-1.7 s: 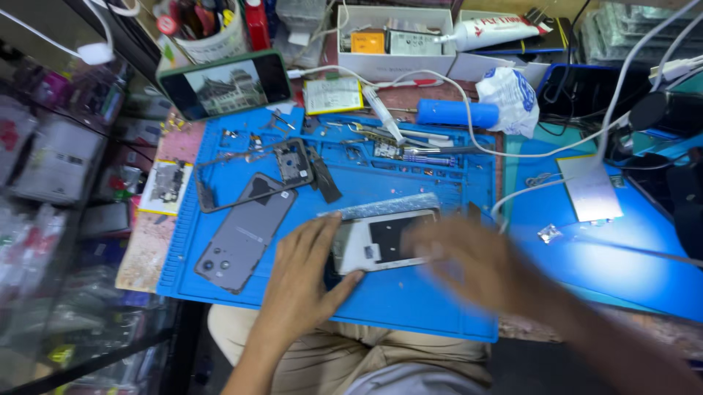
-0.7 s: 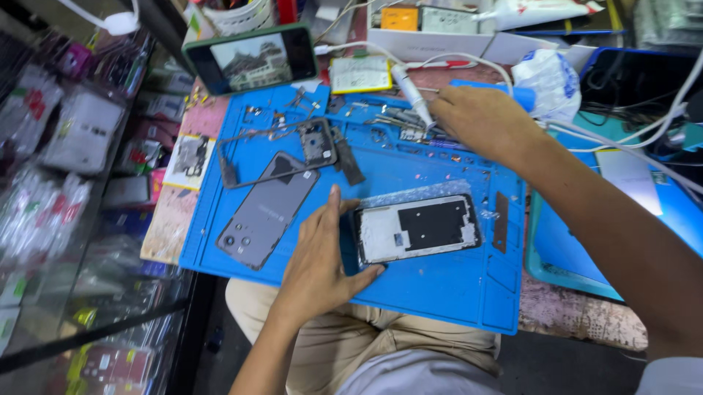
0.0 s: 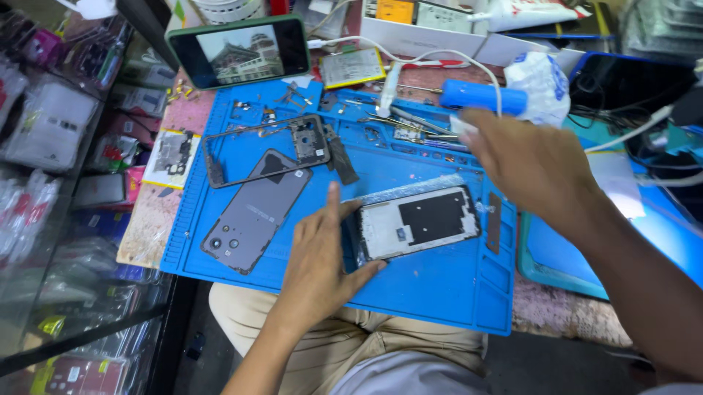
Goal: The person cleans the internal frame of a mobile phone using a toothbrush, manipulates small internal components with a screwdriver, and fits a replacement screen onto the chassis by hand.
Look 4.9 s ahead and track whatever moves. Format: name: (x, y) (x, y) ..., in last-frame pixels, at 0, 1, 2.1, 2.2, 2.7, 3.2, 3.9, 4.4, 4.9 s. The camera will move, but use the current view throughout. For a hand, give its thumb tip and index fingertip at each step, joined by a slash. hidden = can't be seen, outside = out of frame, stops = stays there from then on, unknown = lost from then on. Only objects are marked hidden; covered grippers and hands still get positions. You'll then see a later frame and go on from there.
phone chassis with silver and black inner plate: (417, 224) (425, 215) (437, 206) (438, 206) (424, 211) (420, 209) (417, 208) (418, 214) (419, 214)
left hand: (381, 268)/(326, 180) (386, 266)/(355, 204) (392, 257)/(366, 191) (392, 258)/(366, 193) (383, 263)/(353, 205) stops
right hand: (469, 144)/(474, 124) (385, 217)/(380, 205) (386, 209)/(387, 197) (386, 209)/(387, 197) (376, 222)/(374, 211) (382, 241)/(377, 229) (391, 248)/(376, 231) (381, 228)/(378, 221) (373, 208)/(373, 200)

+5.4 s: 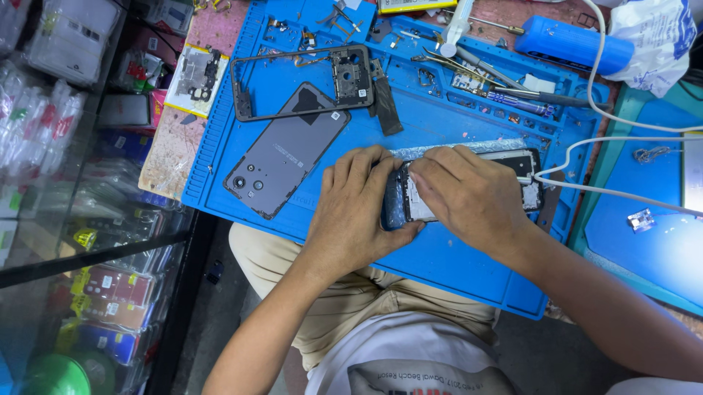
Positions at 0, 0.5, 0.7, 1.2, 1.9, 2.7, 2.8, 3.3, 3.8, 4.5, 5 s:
phone chassis with silver and black inner plate: (472, 185) (476, 181) (475, 185) (456, 183) (444, 196) (449, 191) stops
bubble wrap sheet: (459, 149) (459, 149) (459, 149) (439, 166) (461, 160) stops
slim metal-handled scraper tool: hidden hidden hidden hidden (538, 160) (541, 174) (538, 184) (532, 228) (524, 232) hidden hidden
left hand: (417, 231)/(393, 159) (413, 229)/(394, 160) (411, 230)/(393, 162) (427, 237)/(394, 172) (442, 271)/(415, 208) (436, 268)/(407, 181) (435, 269)/(399, 179) (434, 269)/(392, 178) (430, 267)/(410, 184) (421, 278)/(410, 193) (420, 265)/(405, 180)
right hand: (416, 179)/(416, 165) (431, 231)/(418, 210) (430, 234)/(415, 214) (482, 179)/(483, 169) (437, 131)/(443, 124) (433, 158)/(437, 150) (431, 170)/(433, 161) (431, 222)/(427, 208) (434, 264)/(421, 245) (446, 153)/(450, 145) (428, 129)/(435, 125)

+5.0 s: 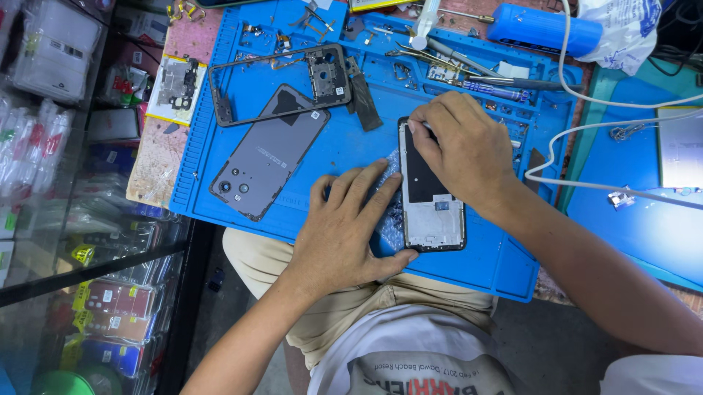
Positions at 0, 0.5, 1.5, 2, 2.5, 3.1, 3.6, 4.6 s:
phone chassis with silver and black inner plate: (432, 184) (437, 188) (419, 173) (421, 171) (416, 176) (430, 184) (417, 172) (415, 177)
bubble wrap sheet: (393, 197) (393, 197) (393, 197) (393, 197) (393, 197) (393, 197) (393, 197) (447, 144)
slim metal-handled scraper tool: hidden hidden (513, 199) (514, 230) (514, 234) (533, 203) (520, 196) (521, 160)
left hand: (413, 260)/(393, 176) (416, 259)/(398, 175) (414, 249)/(383, 173) (413, 247)/(385, 173) (408, 287)/(402, 181) (408, 265)/(418, 203) (390, 259)/(414, 240) (399, 194)/(459, 166)
right hand: (413, 125)/(419, 120) (415, 129)/(420, 119) (412, 209)/(404, 192) (421, 256)/(411, 235) (422, 265)/(409, 244) (444, 235)/(435, 221) (432, 228)/(427, 213) (498, 172)/(509, 170)

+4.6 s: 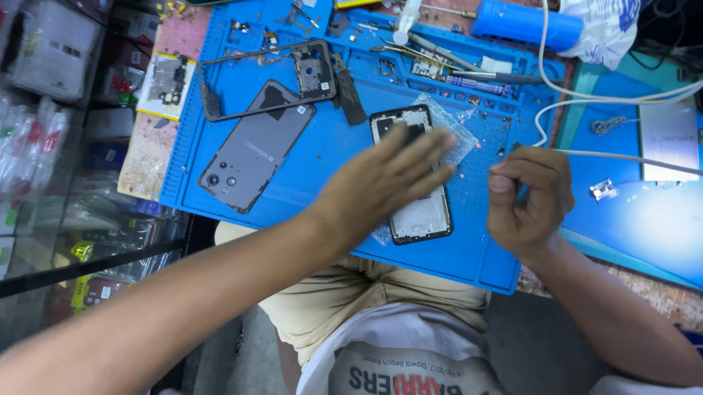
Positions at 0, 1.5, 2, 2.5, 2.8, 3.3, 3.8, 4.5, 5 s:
phone chassis with silver and black inner plate: (411, 176) (422, 190) (425, 190) (422, 194) (422, 194) (420, 193) (417, 193) (419, 193) (436, 189)
bubble wrap sheet: (442, 143) (416, 113) stops
slim metal-handled scraper tool: (516, 159) (505, 150) (510, 145) (510, 154) (508, 174) (508, 210) (504, 237) (508, 136) (521, 113)
left hand: (395, 193)/(455, 165) (421, 267)/(396, 187) (423, 267)/(399, 181) (419, 270)/(382, 175) (420, 271)/(368, 170) (418, 271)/(368, 174) (415, 264)/(391, 188) (422, 268)/(392, 184) (448, 266)/(409, 185)
right hand: (493, 171)/(504, 169) (405, 131)/(409, 124) (406, 136)/(409, 126) (405, 160)/(404, 147) (406, 180)/(402, 165) (407, 215)/(402, 199) (413, 265)/(401, 239) (408, 131)/(408, 118) (422, 135)/(417, 123)

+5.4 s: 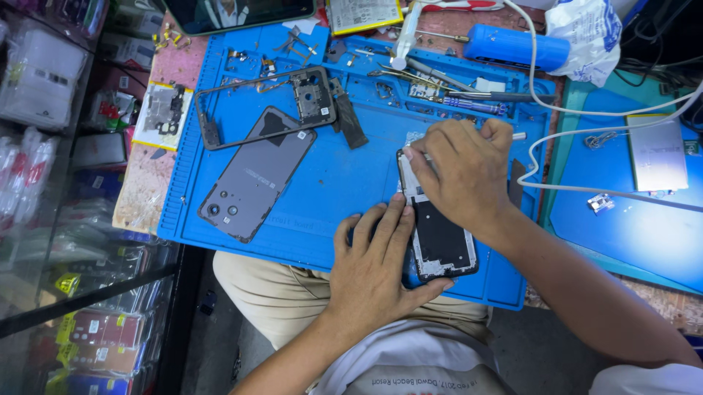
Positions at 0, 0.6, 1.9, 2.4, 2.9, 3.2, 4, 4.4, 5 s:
phone chassis with silver and black inner plate: (437, 212) (438, 209) (436, 207) (438, 206) (437, 208) (437, 208) (442, 210) (443, 189) (444, 189)
slim metal-handled scraper tool: (515, 136) (518, 136) (518, 140) (520, 160) (524, 190) (523, 188) (524, 204) (530, 208) (530, 219)
left hand: (449, 284)/(403, 212) (450, 281)/(403, 212) (442, 282)/(406, 206) (442, 285)/(390, 197) (444, 289)/(389, 199) (442, 288)/(387, 202) (416, 285)/(423, 206) (420, 263)/(429, 189) (423, 260)/(431, 189)
right hand: (408, 153)/(421, 151) (410, 148)/(425, 152) (412, 167)/(426, 166) (415, 184)/(428, 183) (421, 217)/(433, 215) (419, 214)/(429, 211) (424, 234)/(435, 230) (427, 232)/(438, 231) (427, 244)/(440, 242)

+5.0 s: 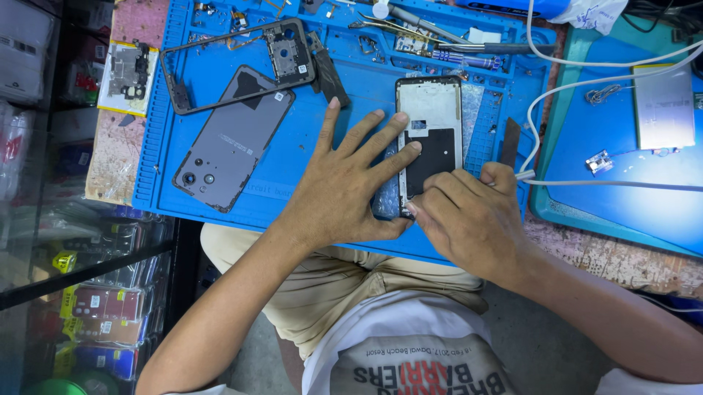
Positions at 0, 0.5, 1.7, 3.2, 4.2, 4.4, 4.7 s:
phone chassis with silver and black inner plate: (429, 147) (429, 145) (442, 184) (407, 154) (421, 148) (420, 150) (427, 151)
bubble wrap sheet: (461, 126) (461, 126) (447, 209) (400, 112) stops
slim metal-handled scraper tool: (522, 176) (521, 176) (565, 135) (474, 101) (459, 133) (461, 145) (448, 134)
left hand: (409, 224)/(415, 148) (409, 223)/(413, 148) (380, 221)/(425, 153) (374, 223)/(323, 149) (374, 214)/(333, 149) stops
right hand: (413, 207)/(426, 205) (415, 214)/(426, 212) (437, 228)/(450, 144) (373, 158)/(370, 148) (374, 193)/(370, 182) (380, 206)/(372, 192) (392, 213)/(380, 201)

